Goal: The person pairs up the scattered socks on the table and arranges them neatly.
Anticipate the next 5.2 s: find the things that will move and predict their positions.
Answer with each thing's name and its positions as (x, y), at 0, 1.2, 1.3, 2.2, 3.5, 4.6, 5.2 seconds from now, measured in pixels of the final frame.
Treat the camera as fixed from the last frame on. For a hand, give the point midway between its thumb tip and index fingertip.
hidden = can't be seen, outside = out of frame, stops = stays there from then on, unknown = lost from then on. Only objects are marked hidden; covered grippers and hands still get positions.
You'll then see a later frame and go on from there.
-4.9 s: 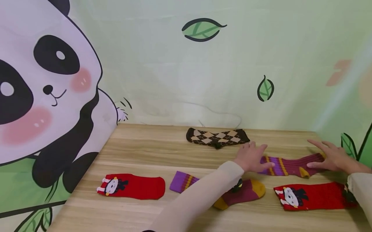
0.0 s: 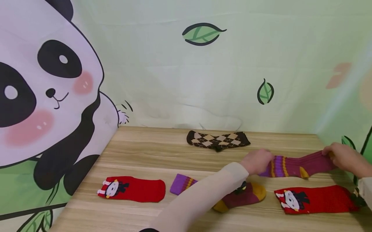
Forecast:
purple and maroon striped sock: (298, 166) (297, 156) (296, 155) (283, 150) (261, 151) (238, 159) (230, 167)
left hand: (260, 160) (259, 155) (258, 154) (246, 151) (216, 146) (193, 150) (186, 155)
right hand: (316, 153) (321, 144) (321, 143) (307, 137) (288, 138) (269, 151) (262, 159)

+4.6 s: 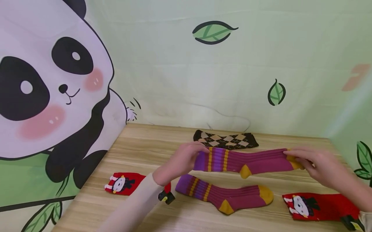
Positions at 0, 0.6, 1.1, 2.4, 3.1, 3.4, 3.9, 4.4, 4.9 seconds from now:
purple and maroon striped sock: (246, 162) (238, 169) (233, 175) (226, 193) stops
left hand: (200, 150) (193, 155) (188, 159) (184, 173) (186, 172) (189, 171) (191, 173) stops
right hand: (279, 155) (272, 163) (268, 167) (258, 185) (255, 186) (253, 185) stops

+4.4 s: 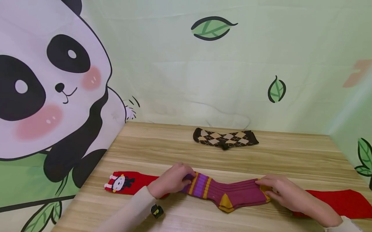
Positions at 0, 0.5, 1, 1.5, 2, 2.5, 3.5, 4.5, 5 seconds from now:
purple and maroon striped sock: (226, 209) (226, 209) (226, 209) (226, 209) (226, 209) (226, 209) (226, 206) (229, 190) (230, 179)
purple and maroon striped sock: (225, 193) (225, 193) (225, 192) (225, 193) (225, 193) (225, 193) (225, 189) (228, 175) (229, 166)
left hand: (191, 173) (191, 174) (192, 174) (196, 178) (198, 186) (197, 187) (197, 182) (200, 170) (202, 163)
right hand: (251, 182) (251, 183) (251, 183) (240, 185) (237, 193) (238, 196) (237, 192) (238, 176) (239, 166)

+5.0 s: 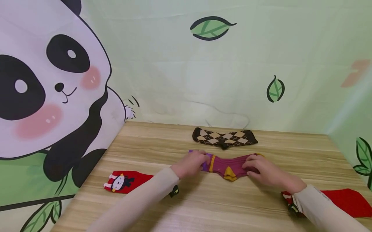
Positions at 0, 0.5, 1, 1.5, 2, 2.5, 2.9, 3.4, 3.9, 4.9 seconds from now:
purple and maroon striped sock: (229, 179) (229, 170) (228, 166) stops
purple and maroon striped sock: (228, 166) (229, 158) (227, 154) stops
left hand: (201, 162) (203, 156) (202, 153) (201, 151) (201, 151) (202, 151) (202, 146) (192, 142) (178, 143) (145, 152)
right hand: (238, 166) (237, 159) (234, 155) (233, 153) (233, 153) (232, 152) (228, 149) (215, 146) (204, 147) (181, 154)

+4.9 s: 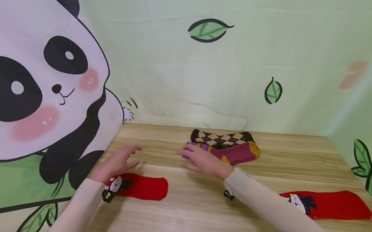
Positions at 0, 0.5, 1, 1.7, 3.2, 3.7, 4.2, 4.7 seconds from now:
red sock with a cartoon rabbit: (137, 186) (137, 186) (137, 186) (137, 186) (137, 186) (135, 191) (135, 193) (137, 196)
left hand: (143, 153) (132, 158) (126, 163) (125, 169) (125, 173) stops
right hand: (179, 155) (167, 161) (162, 165) (158, 170) (158, 181) stops

